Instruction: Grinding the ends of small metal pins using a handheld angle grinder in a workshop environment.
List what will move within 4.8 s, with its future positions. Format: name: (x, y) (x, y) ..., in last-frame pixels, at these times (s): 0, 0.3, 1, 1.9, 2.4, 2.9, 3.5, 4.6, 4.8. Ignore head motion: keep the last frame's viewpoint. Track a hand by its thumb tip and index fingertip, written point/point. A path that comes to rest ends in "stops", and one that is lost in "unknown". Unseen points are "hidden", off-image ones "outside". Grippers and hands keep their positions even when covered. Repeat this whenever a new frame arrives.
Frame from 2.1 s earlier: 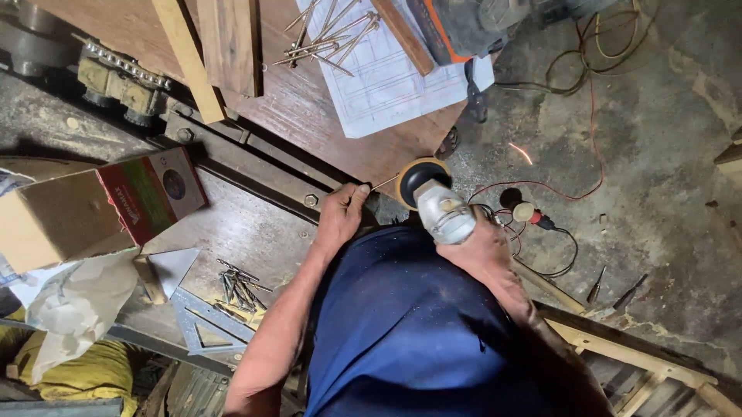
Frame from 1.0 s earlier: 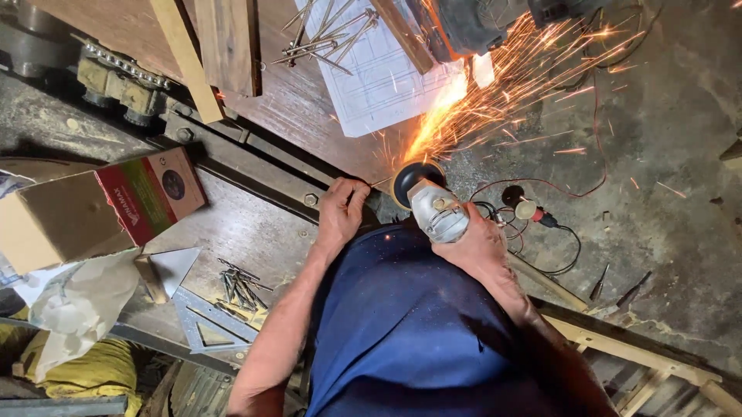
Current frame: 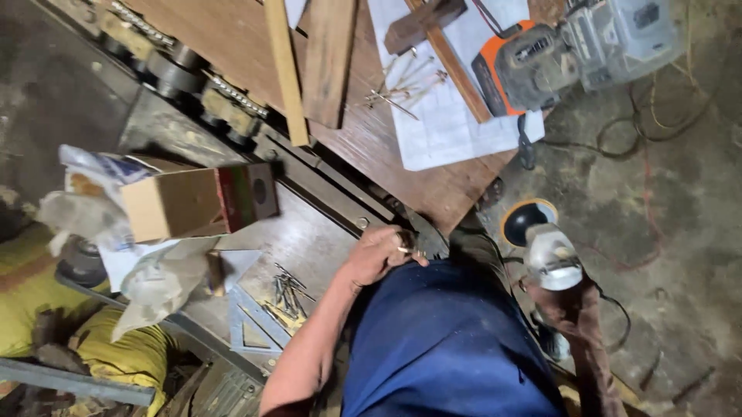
angle grinder: (545, 247) (538, 252) (518, 252) (479, 244) (476, 243) (477, 244) (510, 246) (515, 252) (508, 251)
long metal pin: (405, 249) (403, 264) (435, 210) (428, 215) stops
left hand: (401, 237)/(395, 262) (399, 248)/(392, 270) (418, 210)/(412, 224) (417, 221)/(416, 223) (419, 218)/(418, 222) (418, 217)/(414, 227) (420, 221)/(418, 224) stops
right hand: (559, 279)/(524, 281) (560, 268)/(545, 289) (551, 267)/(564, 269) (478, 278)/(506, 260) (473, 280)/(501, 257) (474, 281)/(502, 257) (503, 276)/(528, 265) (508, 271)/(530, 270) (507, 266)/(528, 265)

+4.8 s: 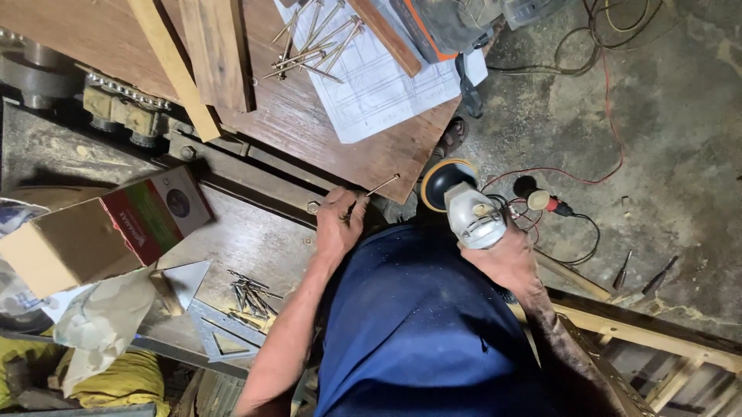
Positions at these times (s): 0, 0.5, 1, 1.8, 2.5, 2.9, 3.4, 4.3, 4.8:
angle grinder: (466, 208) (438, 205) (433, 205) (436, 205) (437, 205) (471, 202) (481, 203) (476, 211) (445, 208)
long metal pin: (380, 186) (378, 188) (374, 190) (375, 189) (374, 190) (383, 190) (349, 259) (385, 189) (382, 188)
left hand: (368, 198)/(366, 201) (370, 200)/(361, 211) (369, 198)/(366, 203) (368, 195)/(366, 201) (369, 196)/(365, 202) (365, 206)/(369, 214) (343, 259)/(357, 272) (368, 195)/(372, 211) (367, 199)/(370, 206)
right hand: (467, 225)/(487, 220) (440, 243)/(468, 217) (438, 242)/(466, 212) (439, 240)/(465, 215) (438, 240)/(464, 214) (463, 237)/(496, 227) (469, 234)/(493, 229) (467, 244)/(493, 232) (446, 244)/(472, 223)

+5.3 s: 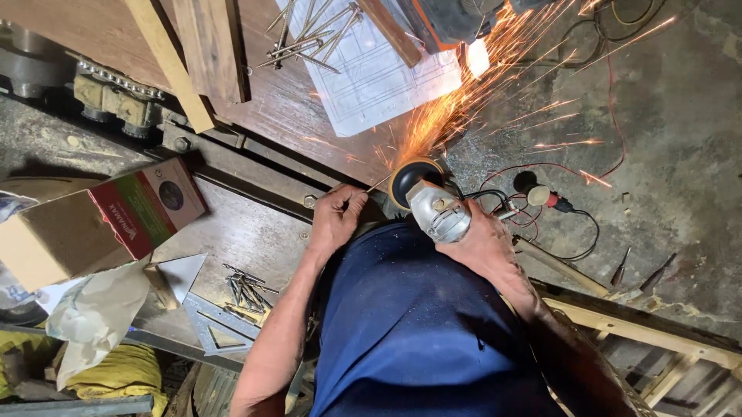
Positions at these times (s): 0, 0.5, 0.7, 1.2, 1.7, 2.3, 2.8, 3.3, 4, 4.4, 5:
angle grinder: (432, 204) (431, 204) (430, 203) (443, 199) (494, 196) (497, 180) (506, 195) (543, 199) (486, 216) (449, 205) (430, 198)
long metal pin: (376, 185) (375, 184) (373, 184) (378, 180) (357, 263) (58, 260) hidden hidden hidden hidden hidden
long metal pin: hidden hidden hidden hidden hidden hidden hidden (299, 40) (381, 181) (379, 180) (373, 183)
left hand: (367, 193)/(368, 200) (364, 193)/(362, 199) (364, 191)/(362, 198) (361, 191)/(361, 203) (344, 259)/(354, 255) (57, 281)/(43, 280) (274, 79)/(275, 80) (284, 56)/(287, 52) (370, 192)/(364, 190) (374, 192)/(357, 208) (366, 190)/(361, 195)
right hand: (438, 241)/(463, 213) (434, 241)/(460, 211) (432, 241)/(459, 211) (440, 240)/(468, 215) (468, 218)/(483, 207) (485, 223)/(505, 202) (488, 230)/(514, 204) (516, 230)/(553, 212) (481, 240)/(495, 238) (440, 240)/(474, 218) (430, 236)/(458, 212)

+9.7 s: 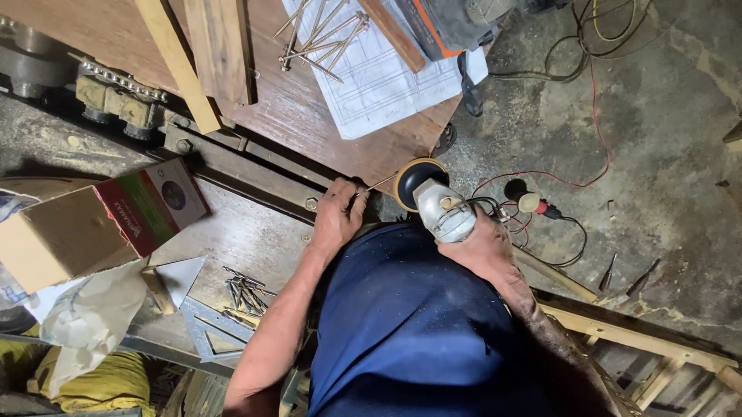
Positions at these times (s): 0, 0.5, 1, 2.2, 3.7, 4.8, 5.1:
angle grinder: (437, 204) (435, 204) (438, 203) (444, 204) (445, 205) (474, 200) (498, 194)
long metal pin: (378, 184) (378, 184) (382, 183) (384, 181) (382, 183) (379, 192) (355, 246)
left hand: (366, 193)/(363, 196) (368, 194)/(366, 197) (367, 192)/(367, 197) (365, 190)/(364, 198) (368, 195)/(363, 202) (363, 198)/(368, 211) (343, 231)/(355, 236)
right hand: (440, 240)/(463, 218) (436, 240)/(458, 217) (439, 239)/(461, 217) (445, 234)/(469, 221) (446, 230)/(468, 221) (472, 237)/(485, 225) (499, 226)/(502, 218)

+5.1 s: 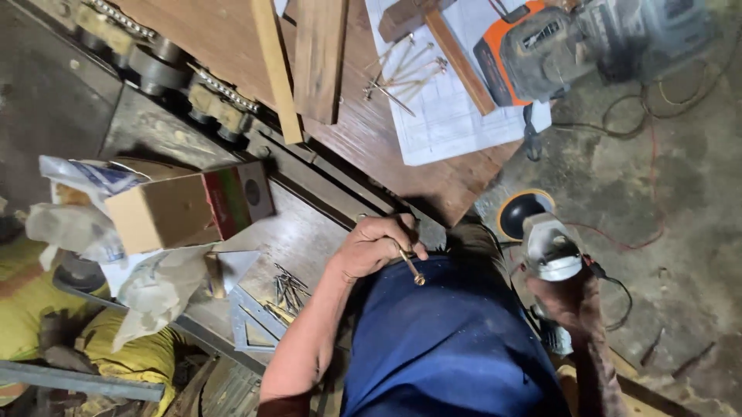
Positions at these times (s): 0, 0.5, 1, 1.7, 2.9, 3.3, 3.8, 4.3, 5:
angle grinder: (544, 239) (532, 241) (524, 243) (486, 240) (482, 238) (490, 238) (484, 235) (484, 237) (489, 239)
long metal pin: (408, 263) (387, 269) (434, 205) stops
left hand: (400, 248)/(409, 254) (381, 248)/(393, 251) (416, 208)/(413, 216) (418, 215)/(410, 222) (417, 208)/(412, 224) (418, 209)/(411, 218) stops
right hand: (542, 271)/(546, 263) (517, 276)/(528, 273) (518, 268)/(538, 271) (478, 273)/(507, 262) (480, 273)/(507, 252) (492, 267)/(513, 252) (479, 271)/(507, 254) (478, 270)/(505, 249) (487, 269)/(512, 253)

